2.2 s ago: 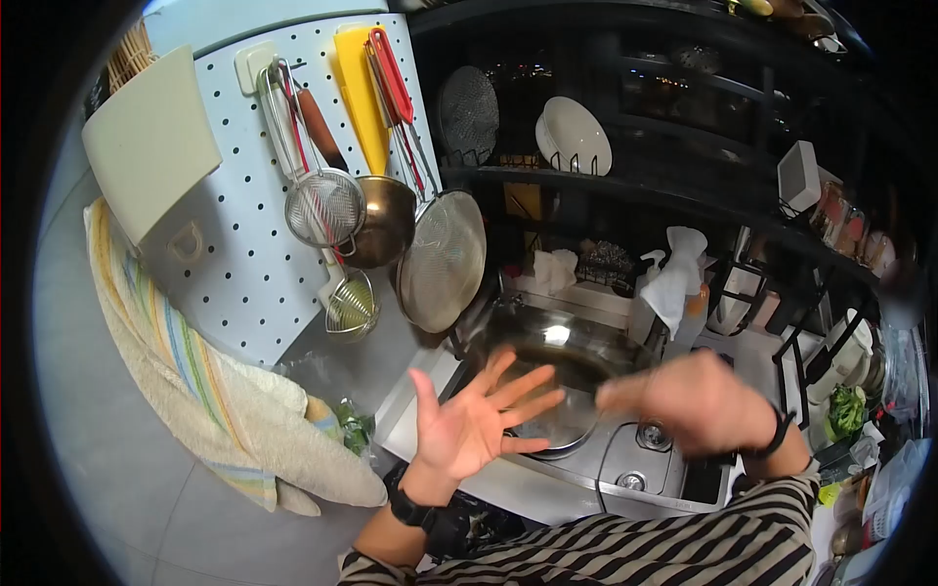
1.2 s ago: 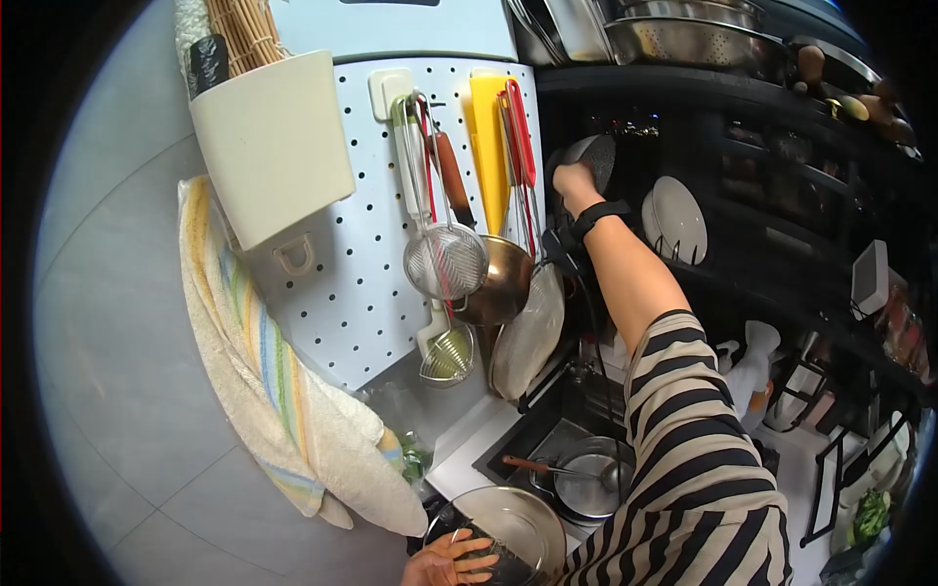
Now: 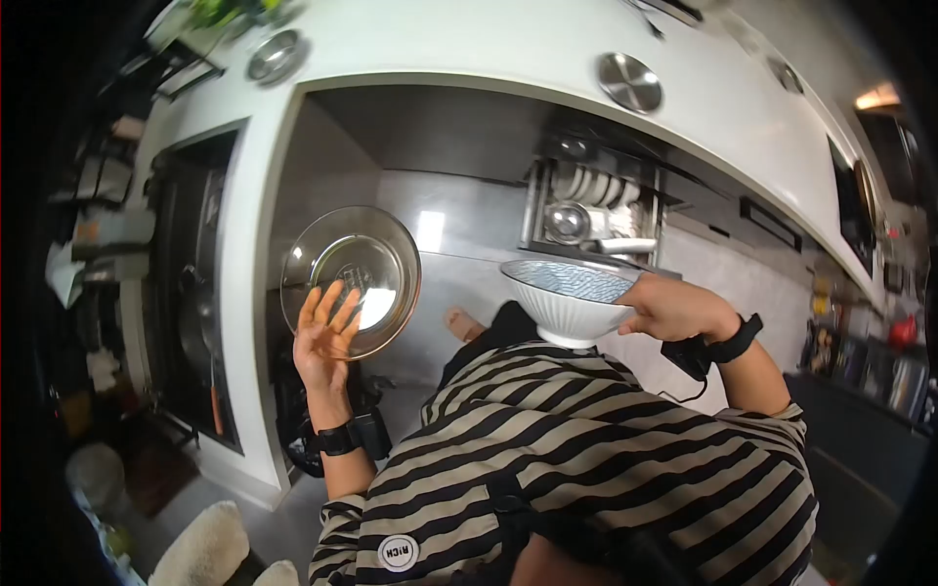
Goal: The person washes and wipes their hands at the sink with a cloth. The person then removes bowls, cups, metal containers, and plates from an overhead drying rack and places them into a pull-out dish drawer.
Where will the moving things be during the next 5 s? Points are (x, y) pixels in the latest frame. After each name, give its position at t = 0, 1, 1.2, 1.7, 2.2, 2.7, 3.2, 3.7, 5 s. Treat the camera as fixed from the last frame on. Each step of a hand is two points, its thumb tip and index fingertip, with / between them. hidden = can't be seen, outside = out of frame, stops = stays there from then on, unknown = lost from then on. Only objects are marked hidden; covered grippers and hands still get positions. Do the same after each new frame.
amber glass plate: (350, 281) (595, 287) (596, 292) (591, 302) (583, 247) (574, 206) (555, 186) (550, 180) hidden
blue patterned bowl: (572, 299) (638, 209) (633, 207) (625, 201) (634, 197) stops
left hand: (325, 320)/(326, 286) (586, 298)/(567, 289) (585, 303)/(570, 293) (576, 314)/(563, 306) (573, 264)/(562, 252) (569, 252)/(565, 254) (564, 280)/(568, 278) (551, 280)/(555, 276) (378, 398)/(375, 380)
right hand: (629, 331)/(623, 314) (646, 219)/(647, 221) (642, 215)/(644, 217) (633, 199)/(634, 198) (621, 215)/(615, 217) (593, 205)/(591, 201) (566, 188)/(568, 190) (554, 175)/(556, 177) (460, 289)/(452, 277)

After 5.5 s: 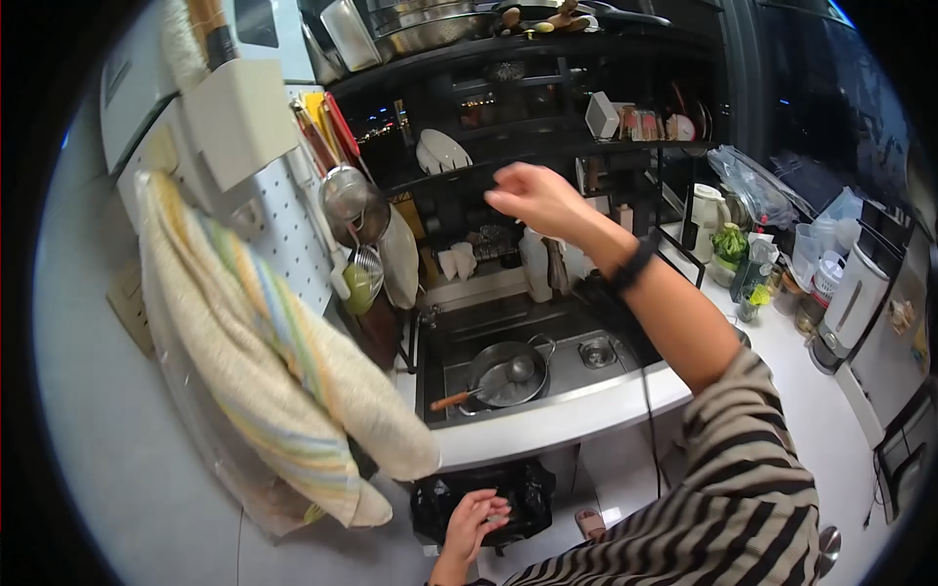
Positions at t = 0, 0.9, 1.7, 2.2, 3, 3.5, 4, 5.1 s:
small white plate: (443, 152) (433, 144) (639, 474) outside outside outside outside outside
left hand: (485, 502)/(492, 495) (503, 425)/(501, 419) (614, 430)/(635, 447) outside outside outside outside outside
right hand: (491, 200)/(502, 186) (432, 142)/(437, 141) (658, 520)/(657, 515) outside outside outside outside outside

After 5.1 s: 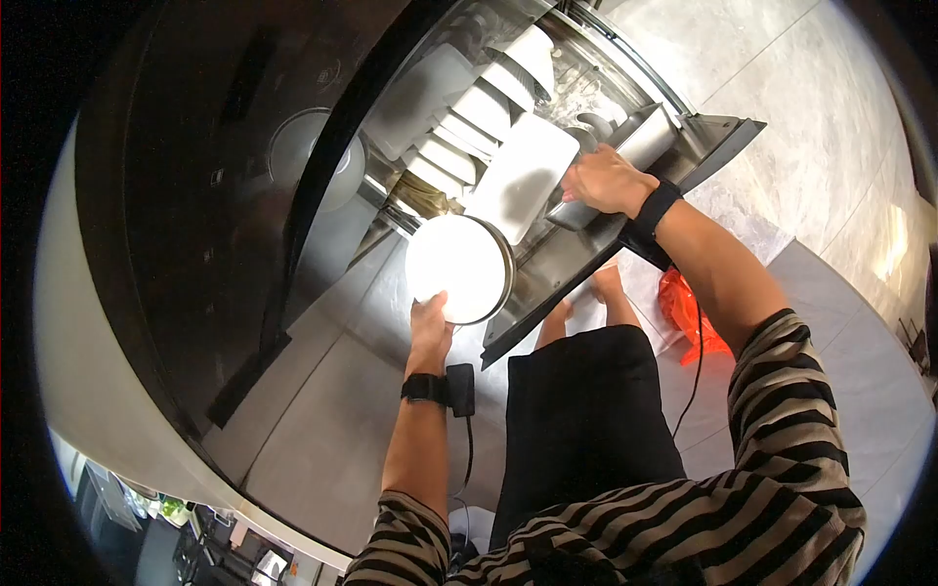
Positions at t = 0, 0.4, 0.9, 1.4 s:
small white plate: (454, 268) (469, 228) (496, 218) (497, 220)
round steel bowl: (487, 270) (498, 232) (521, 221) (529, 226)
left hand: (445, 292)/(443, 280) (460, 256)/(457, 246) (489, 241)/(488, 234) (493, 239)/(498, 227)

